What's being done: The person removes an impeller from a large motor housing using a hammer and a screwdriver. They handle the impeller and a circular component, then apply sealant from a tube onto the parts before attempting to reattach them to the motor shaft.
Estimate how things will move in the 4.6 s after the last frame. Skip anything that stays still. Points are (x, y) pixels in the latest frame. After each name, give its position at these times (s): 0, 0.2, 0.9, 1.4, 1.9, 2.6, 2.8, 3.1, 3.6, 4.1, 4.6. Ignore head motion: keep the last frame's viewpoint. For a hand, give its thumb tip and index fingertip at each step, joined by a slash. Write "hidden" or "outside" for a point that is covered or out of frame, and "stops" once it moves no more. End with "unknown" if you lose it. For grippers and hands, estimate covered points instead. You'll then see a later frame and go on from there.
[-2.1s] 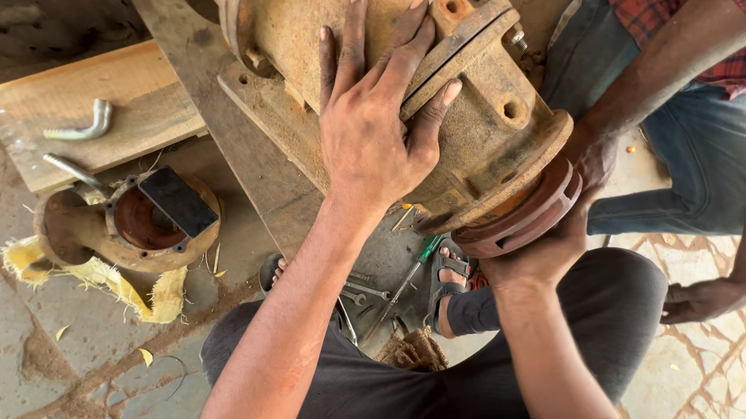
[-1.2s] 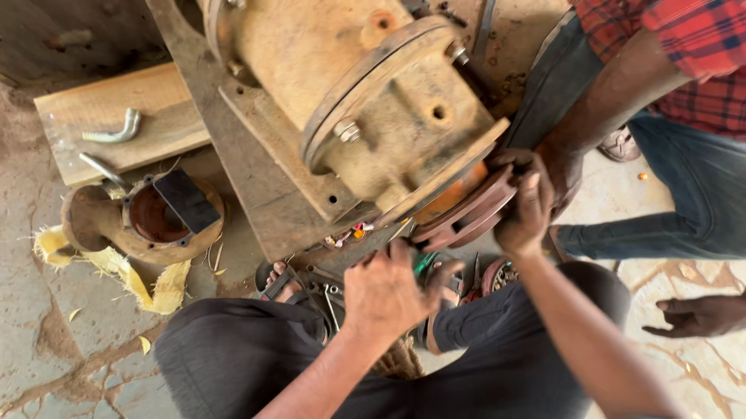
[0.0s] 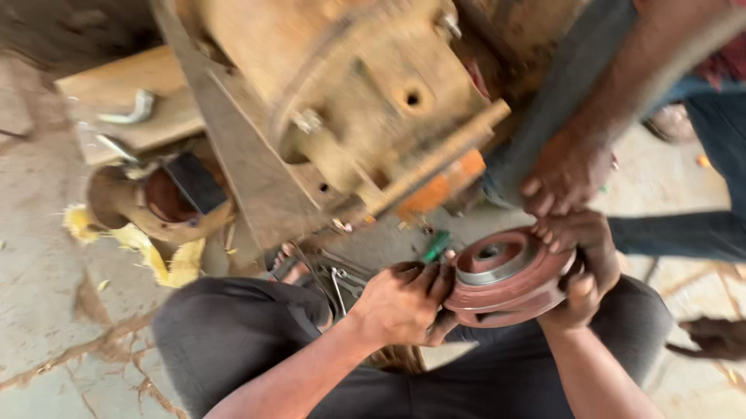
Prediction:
reddish-brown pump impeller: (504, 275) (548, 313) (492, 309) (478, 294) (474, 293) (458, 299) (440, 290) (407, 282) (392, 288) hidden hidden
left hand: (455, 312)/(448, 263) (463, 339)/(475, 288) (471, 357)/(463, 290) (466, 344)/(455, 275) (462, 344)/(451, 276) (443, 349)/(420, 282) (424, 341)/(402, 279) (403, 315)/(392, 270) (407, 319)/(380, 285) (412, 309)/(402, 297) (415, 306)/(405, 287)
right hand: (581, 270)/(542, 239) (689, 304)/(628, 316) (592, 382)/(580, 339) (524, 345)/(515, 325) (527, 348)/(517, 324) (510, 338)/(502, 314) (495, 328)/(489, 309) (483, 280)/(480, 261) (441, 244)/(481, 191) (441, 263)/(497, 211) (438, 264)/(469, 208)

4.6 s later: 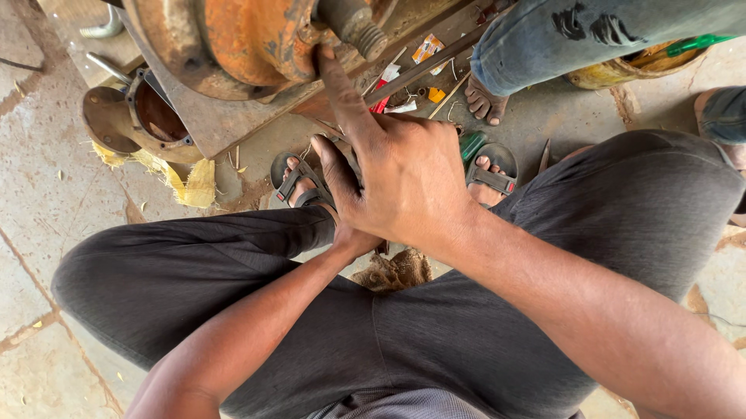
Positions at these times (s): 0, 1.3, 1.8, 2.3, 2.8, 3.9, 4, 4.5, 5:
reddish-brown pump impeller: hidden (387, 209) (374, 223) (314, 268) (317, 215) (341, 208) (340, 204) (338, 212) (342, 206)
red and white sealant tube: outside outside outside outside outside (400, 112) (406, 170) (371, 147) (363, 159)
small white tube cap: outside outside outside outside outside (454, 66) (420, 123) (385, 127) (363, 158)
left hand: (402, 221)/(395, 201) (387, 228)/(373, 181) (334, 269)/(344, 192) (270, 324)/(293, 231) (309, 250)/(296, 197) (329, 236)/(323, 196) (325, 234)/(322, 193) (326, 238)/(319, 197) (330, 237)/(323, 189)
right hand: (326, 146)/(335, 49) (414, 63)/(427, 73) (463, 55)/(466, 69) (431, 98)/(443, 89) (415, 126)/(421, 120) (483, 74)/(475, 63) (451, 134)/(434, 132) (399, 132)/(418, 136) (378, 175)/(395, 157)

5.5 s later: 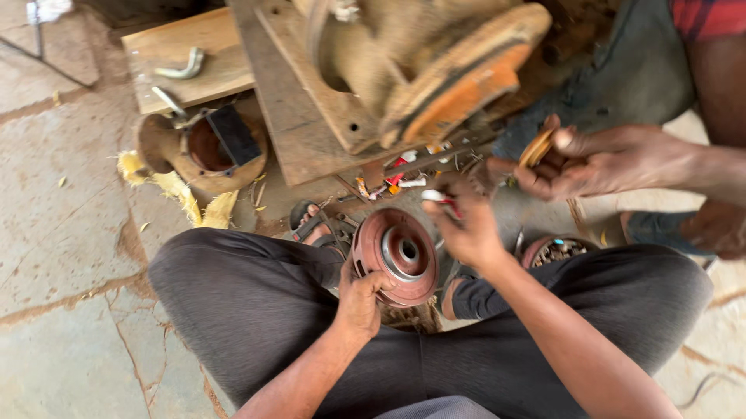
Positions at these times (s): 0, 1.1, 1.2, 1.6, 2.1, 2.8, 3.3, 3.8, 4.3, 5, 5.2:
reddish-brown pump impeller: (395, 256) (377, 259) (377, 260) (375, 263) (374, 260) (370, 257) (364, 253) stops
red and white sealant tube: (449, 206) hidden hidden hidden hidden (398, 232) (407, 240) (405, 241) (400, 241) (393, 242) (399, 237)
small white tube cap: (429, 196) hidden hidden hidden (308, 141) (305, 150) (305, 150) hidden hidden hidden hidden
left hand: (387, 279)/(383, 240) (371, 276)/(362, 241) (371, 276)/(363, 244) (370, 277)/(363, 245) (370, 273)/(363, 240) (371, 287)/(358, 230) (365, 289)/(351, 224) stops
right hand: (423, 204)/(432, 186) (328, 150)/(321, 120) (325, 140)/(321, 116) (317, 164)/(311, 118) (324, 147)/(331, 118) (391, 236)/(394, 221) (401, 245)/(403, 232) (402, 246)/(402, 233) (409, 248)/(401, 233) (411, 246)/(404, 233) (415, 243)/(407, 229)

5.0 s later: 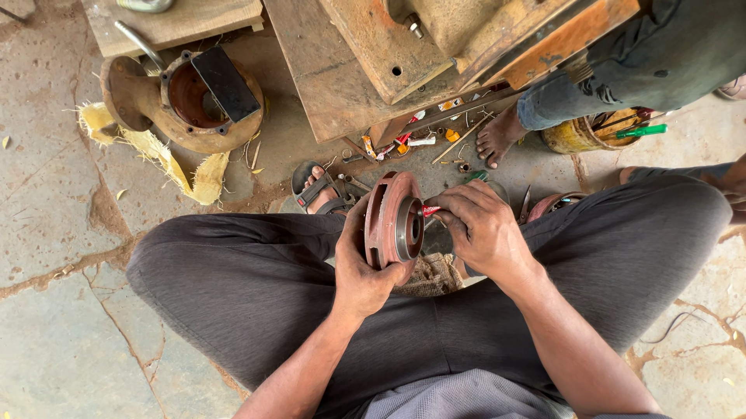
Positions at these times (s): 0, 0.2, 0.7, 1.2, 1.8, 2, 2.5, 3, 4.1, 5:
red and white sealant tube: (432, 211) (439, 205) (452, 207) (445, 210) (439, 213) (437, 214) (449, 206) (456, 196) (449, 198) (474, 172)
right hand: (442, 215)/(436, 201) (446, 211)/(439, 196) (441, 215)/(438, 200) (439, 219)/(437, 204) (438, 220)/(434, 207) (437, 220)/(434, 207) (441, 210)/(442, 198) (441, 202)/(441, 191) (439, 203)/(436, 192) (456, 179)/(461, 167)

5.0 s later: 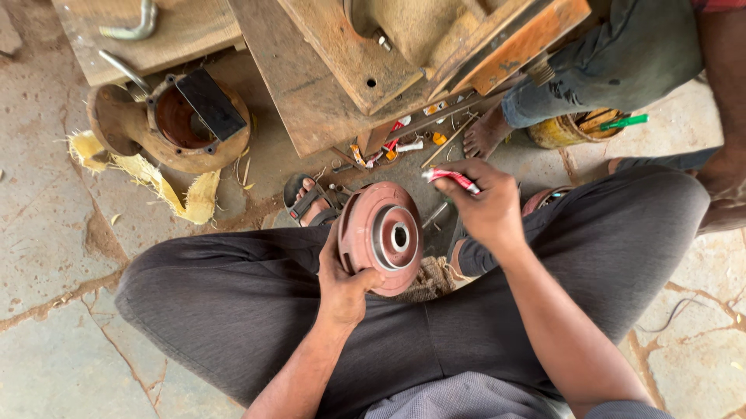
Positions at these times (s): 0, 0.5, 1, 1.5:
reddish-brown pump impeller: (380, 239) (303, 217) (246, 220) (380, 236)
red and white sealant tube: (452, 178) (375, 147) (314, 114) (296, 123)
left hand: (383, 274)/(362, 210) (309, 255)/(299, 197) (250, 278)/(222, 213) (329, 276)/(346, 211)
right hand: (439, 184)/(443, 172) (386, 144)/(388, 131) (343, 130)/(340, 114) (421, 273)/(419, 172)

